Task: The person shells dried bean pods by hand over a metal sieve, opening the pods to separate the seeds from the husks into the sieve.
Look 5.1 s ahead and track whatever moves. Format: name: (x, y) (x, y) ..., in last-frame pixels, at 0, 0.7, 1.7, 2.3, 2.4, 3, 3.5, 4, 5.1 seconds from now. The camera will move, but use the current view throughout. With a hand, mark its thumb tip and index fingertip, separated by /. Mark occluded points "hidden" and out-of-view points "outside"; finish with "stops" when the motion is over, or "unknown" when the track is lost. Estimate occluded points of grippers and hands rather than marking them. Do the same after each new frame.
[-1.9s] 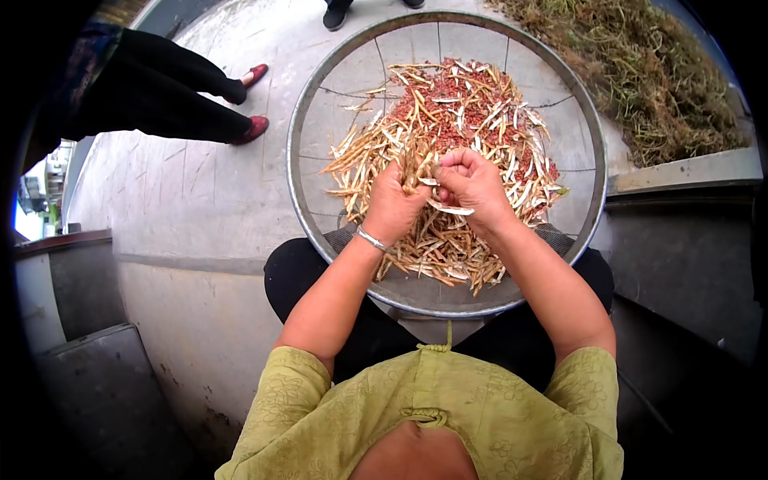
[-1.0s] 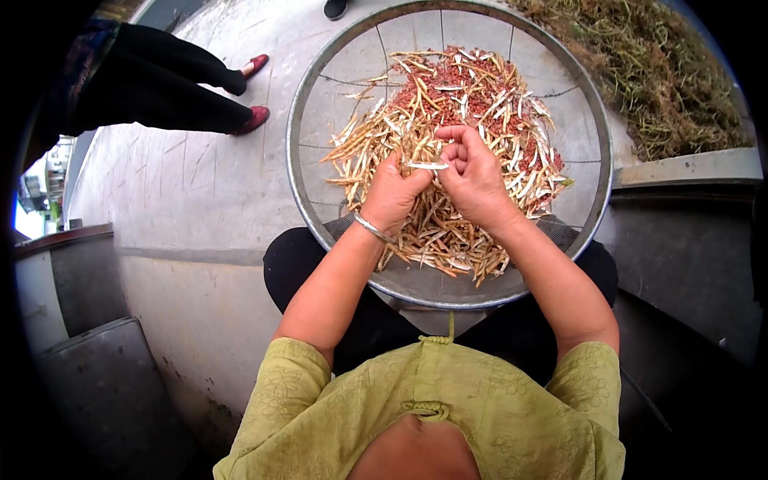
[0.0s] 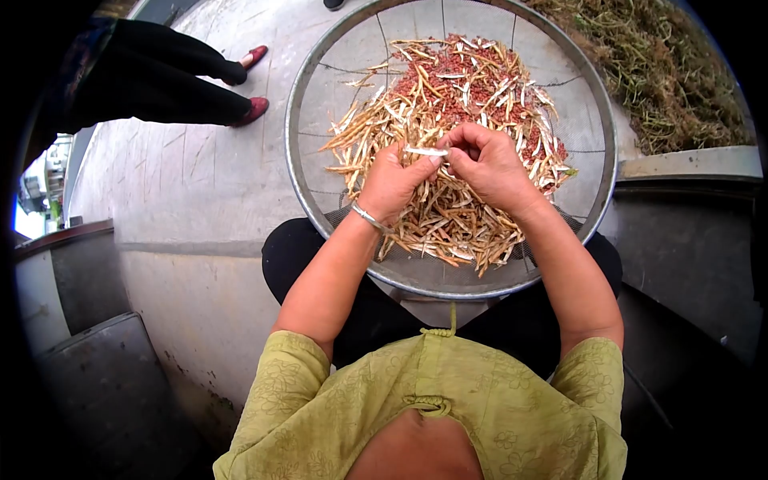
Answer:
bunch of dried bean husks: (418, 146) (413, 140) (384, 132) (408, 145) (407, 143) (404, 140) (414, 138) (432, 141) (652, 288)
dried bean pod: hidden hidden (476, 192) (443, 159) (441, 157) (433, 159) (453, 170) hidden hidden
left hand: (438, 159)/(437, 150) (428, 147)/(428, 139) (409, 130)/(406, 136) (433, 148)/(436, 147) (434, 148)/(436, 144) (430, 143)/(428, 154) (432, 150)/(428, 146) (440, 148)/(429, 131) (488, 245)/(483, 193)
right hand: (446, 150)/(442, 153) (441, 145)/(432, 136) (490, 207)/(497, 203) (452, 164)/(457, 169) (449, 161)/(453, 167) (440, 156)/(442, 163) (444, 168)/(450, 160) (410, 144)/(415, 119) (663, 277)/(656, 269)

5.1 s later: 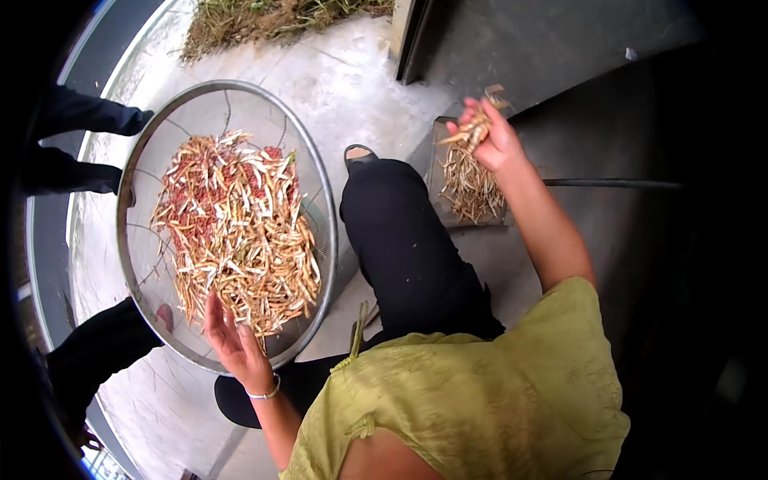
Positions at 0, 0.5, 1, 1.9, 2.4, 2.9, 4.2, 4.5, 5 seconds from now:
bunch of dried bean husks: (478, 125) (478, 150) (460, 163) hidden hidden hidden hidden hidden hidden
dried bean pod: hidden hidden hidden hidden hidden (181, 304) (190, 289) (185, 288) (195, 310)
left hand: (242, 323)/(209, 301) (262, 305)/(242, 285) (210, 308)/(192, 287) (146, 360)/(137, 352) (149, 359)/(140, 351) (169, 324)/(163, 312) (194, 291)/(187, 277) (180, 290)/(184, 281) (171, 303)/(177, 298)
right hand: (483, 98)/(469, 102) (504, 145)/(498, 155) (481, 135)/(477, 137) (233, 323)/(224, 314) (195, 307)/(195, 307) (186, 306)/(196, 303) (195, 293)/(210, 292) (192, 292)/(200, 291) (203, 306)/(209, 305)

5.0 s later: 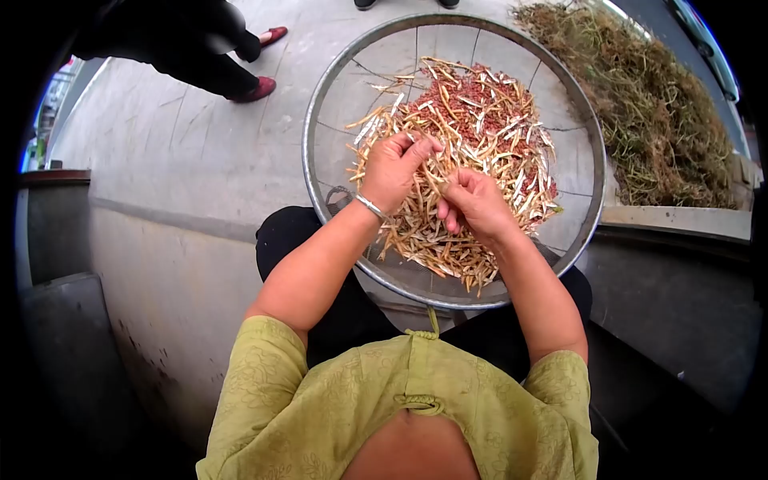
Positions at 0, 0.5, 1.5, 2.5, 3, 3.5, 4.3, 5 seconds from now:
bunch of dried bean husks: hidden (358, 119) (405, 138) (417, 145) (401, 135) (385, 116) (404, 128) (402, 127)
dried bean pod: hidden (420, 171) (439, 152) (437, 170) (421, 171) hidden hidden hidden
left hand: (430, 141)/(436, 148) (347, 102)/(361, 111) (430, 146)/(432, 148) (438, 145)/(444, 146) (422, 130)/(427, 140) (399, 116)/(416, 139) (432, 137)/(431, 144) (432, 141)/(434, 145)
right hand: (442, 187)/(446, 194) (452, 177)/(448, 173) (443, 172)/(440, 182) (434, 168)/(438, 174) (424, 179)/(424, 186) (444, 142)/(442, 146) (449, 158)/(447, 163) (448, 156)/(445, 164)

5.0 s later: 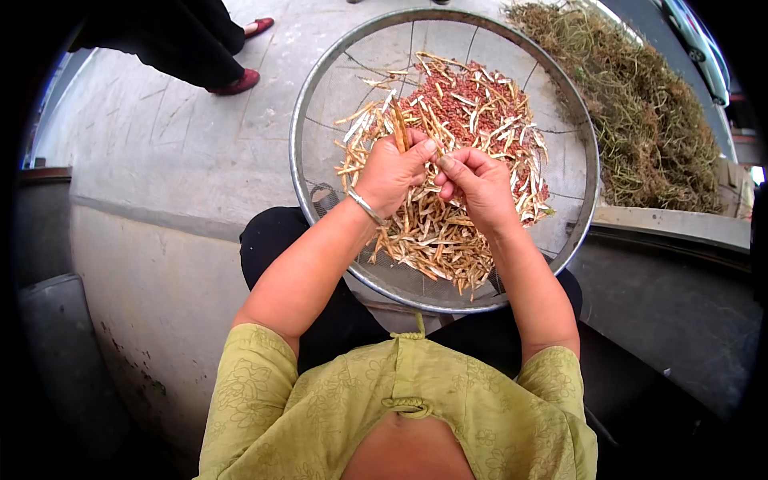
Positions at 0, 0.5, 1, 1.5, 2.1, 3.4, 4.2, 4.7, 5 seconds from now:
bunch of dried bean husks: (400, 126) (406, 129) (407, 132) (411, 138) (368, 110) (422, 139) (443, 159) (413, 135) (416, 133)
dried bean pod: hidden hidden hidden hidden hidden (436, 171) (473, 152) (452, 159) (441, 169)
left hand: (432, 141)/(433, 145) (435, 145)/(433, 150) (434, 150)/(432, 154) (429, 155)/(435, 154) (392, 115)/(402, 119) (441, 141)/(453, 159) (463, 175)/(456, 176) (443, 149)/(444, 164) (445, 144)/(444, 154)
right hand: (447, 158)/(444, 166) (446, 160)/(447, 168) (438, 162)/(441, 169) (445, 163)/(442, 168) (462, 144)/(457, 139) (446, 173)/(445, 169) (500, 142)/(485, 136) (476, 161)/(464, 158) (443, 175)/(448, 181)

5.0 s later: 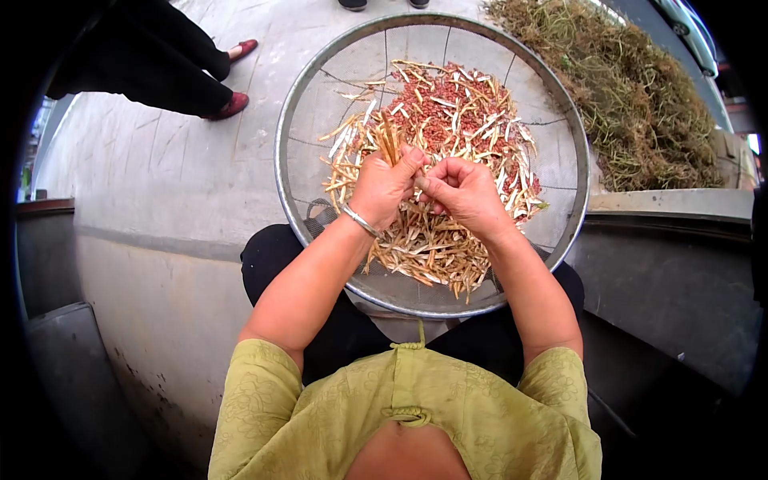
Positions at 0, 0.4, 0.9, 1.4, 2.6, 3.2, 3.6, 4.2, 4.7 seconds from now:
bunch of dried bean husks: (390, 143) (397, 149) (350, 128) (416, 165) (390, 150) (395, 150) (402, 154) stops
dried bean pod: hidden hidden hidden (450, 160) (423, 180) (426, 174) (431, 179) (435, 196) (431, 188)
left hand: (420, 150)/(420, 160) (423, 158)/(421, 165) (372, 141)/(381, 139) (438, 188)/(432, 187) (422, 164)/(418, 170) (425, 166)/(420, 162) (431, 173)/(426, 173) (424, 174)/(418, 181) (424, 170)/(421, 176)
right hand: (422, 181)/(428, 187) (431, 176)/(437, 186) (442, 197)/(442, 197) (454, 169)/(459, 178) (424, 183)/(428, 189) (431, 179)/(438, 191) (431, 184)/(442, 194) (432, 178)/(428, 187) (433, 182)/(432, 191)

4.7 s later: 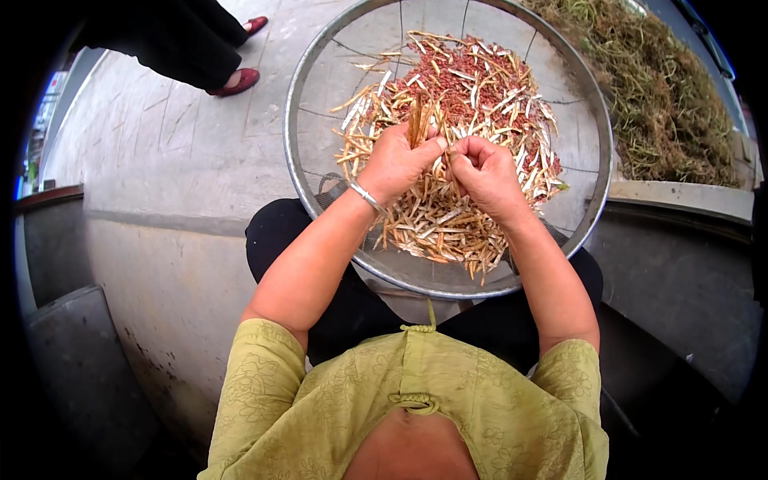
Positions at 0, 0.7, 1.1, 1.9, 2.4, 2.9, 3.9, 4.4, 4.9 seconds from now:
bunch of dried bean husks: (418, 125) (418, 121) (414, 121) (365, 106) (390, 122) (425, 149) (402, 137) (403, 133) (416, 136)
dried bean pod: (449, 161) (442, 148) (442, 137) hidden hidden hidden hidden hidden hidden
left hand: (442, 142)/(439, 148) (436, 132)/(435, 145) (439, 131)/(436, 126) (386, 120)/(396, 114) (421, 127)/(426, 131) (453, 159)/(457, 170) (436, 132)/(451, 137) (430, 136)/(437, 131) (447, 150)/(449, 148)
right hand: (451, 155)/(450, 163) (450, 159)/(453, 154) (454, 161)/(451, 156) (471, 148)/(469, 139) (462, 150)/(461, 140) (460, 148)/(459, 146) (437, 231)/(436, 197) (472, 159)/(480, 152) (461, 158)/(463, 157)

